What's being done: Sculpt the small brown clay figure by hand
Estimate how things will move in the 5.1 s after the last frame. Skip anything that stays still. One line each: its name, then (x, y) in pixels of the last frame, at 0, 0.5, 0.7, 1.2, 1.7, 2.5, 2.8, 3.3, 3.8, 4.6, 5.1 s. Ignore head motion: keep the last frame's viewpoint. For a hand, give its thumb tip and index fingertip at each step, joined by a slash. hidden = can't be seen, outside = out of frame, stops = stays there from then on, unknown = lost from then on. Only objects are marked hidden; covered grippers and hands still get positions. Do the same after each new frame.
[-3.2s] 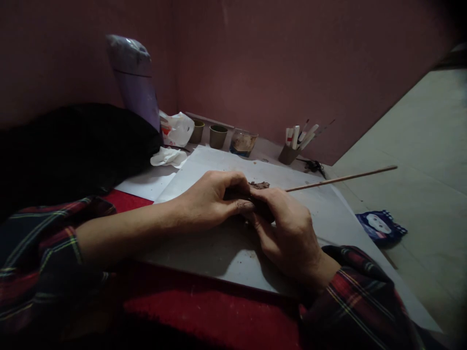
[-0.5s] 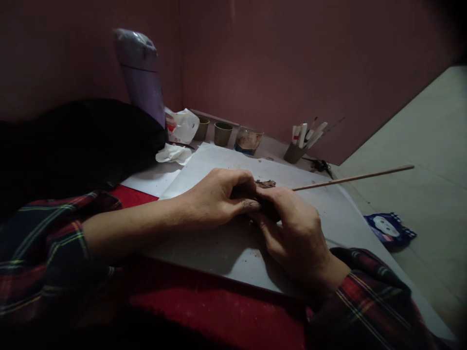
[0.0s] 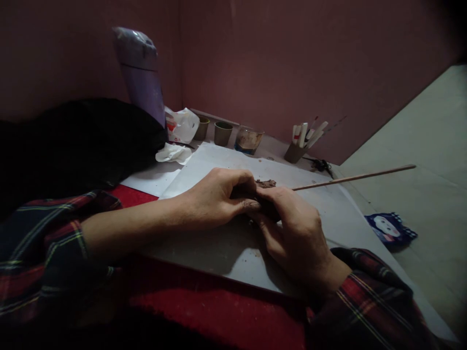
small brown clay figure: (256, 207) (256, 207) (256, 207) (256, 207) (256, 207) (256, 207) (256, 208) (254, 208) (255, 207) (259, 202) (262, 199)
left hand: (259, 204)/(258, 201) (257, 204)/(257, 201) (257, 204)/(257, 200) (259, 204)/(258, 200) (258, 204)/(258, 201) (258, 205)/(258, 201) (259, 205)/(259, 202) (264, 200)/(266, 198) (266, 198)/(269, 193) (267, 184)/(269, 180) (266, 208)/(271, 173)
right hand: (259, 211)/(254, 199) (258, 209)/(253, 198) (259, 209)/(253, 198) (257, 210)/(253, 197) (257, 209)/(253, 198) (257, 210)/(253, 198) (257, 210)/(253, 198) (265, 210)/(259, 197) (271, 199)/(265, 189) (271, 196)/(269, 184) (275, 195)/(262, 181)

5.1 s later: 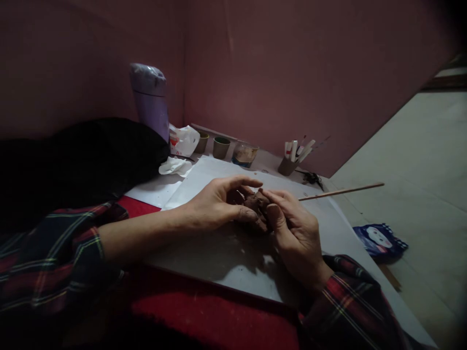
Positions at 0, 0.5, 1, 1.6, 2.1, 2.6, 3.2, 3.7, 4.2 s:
small brown clay figure: (257, 209) (255, 207) (251, 209) (247, 214) (246, 216) (251, 212) stops
left hand: (260, 217)/(264, 186) (261, 205)/(260, 183) (261, 214)/(265, 189) (257, 213)/(252, 205) (256, 207)/(252, 202) (261, 224)/(266, 204) (261, 224)/(273, 201) (257, 220)/(261, 202) (258, 220)/(265, 212)
right hand: (268, 206)/(256, 193) (248, 229)/(266, 183) (256, 216)/(260, 192) (258, 214)/(252, 205) (258, 212)/(251, 204) (261, 212)/(260, 194) (262, 212)/(263, 195) (260, 211)/(261, 198) (256, 215)/(258, 199)

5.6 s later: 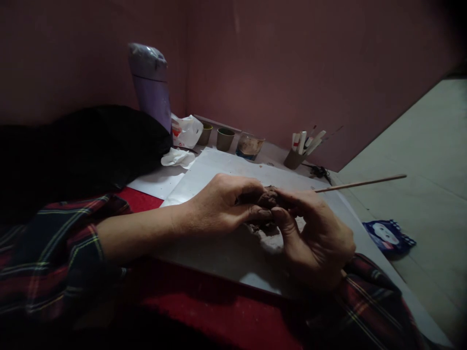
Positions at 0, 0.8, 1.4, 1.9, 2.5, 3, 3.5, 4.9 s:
small brown clay figure: (265, 206) (264, 207) (262, 210) (261, 216) stops
left hand: (270, 211)/(265, 210) (274, 201)/(268, 208) (276, 203)/(264, 212) (274, 206)/(262, 214) (274, 206)/(261, 213) (275, 206)/(260, 213) (274, 206)/(258, 212) (271, 208)/(258, 213)
right hand: (273, 211)/(274, 193) (259, 211)/(265, 197) (262, 211)/(265, 208) (264, 213)/(265, 223) (263, 212)/(264, 215) (263, 212)/(263, 212) (261, 213)/(264, 214) (260, 213)/(264, 218)

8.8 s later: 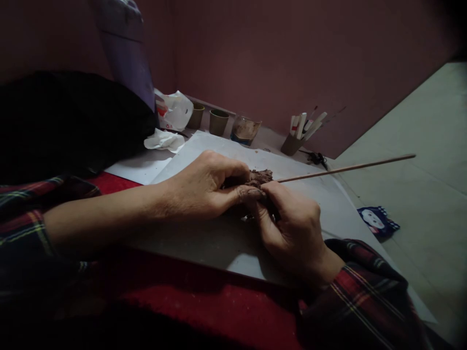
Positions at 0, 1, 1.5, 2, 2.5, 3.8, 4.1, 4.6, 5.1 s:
left hand: (259, 192)/(248, 196) (258, 193)/(248, 197) (258, 193)/(247, 196) (259, 191)/(248, 197) (259, 193)/(248, 197) (259, 192)/(248, 196) (257, 192)/(248, 197) (263, 190)/(252, 197) (273, 164)/(259, 190)

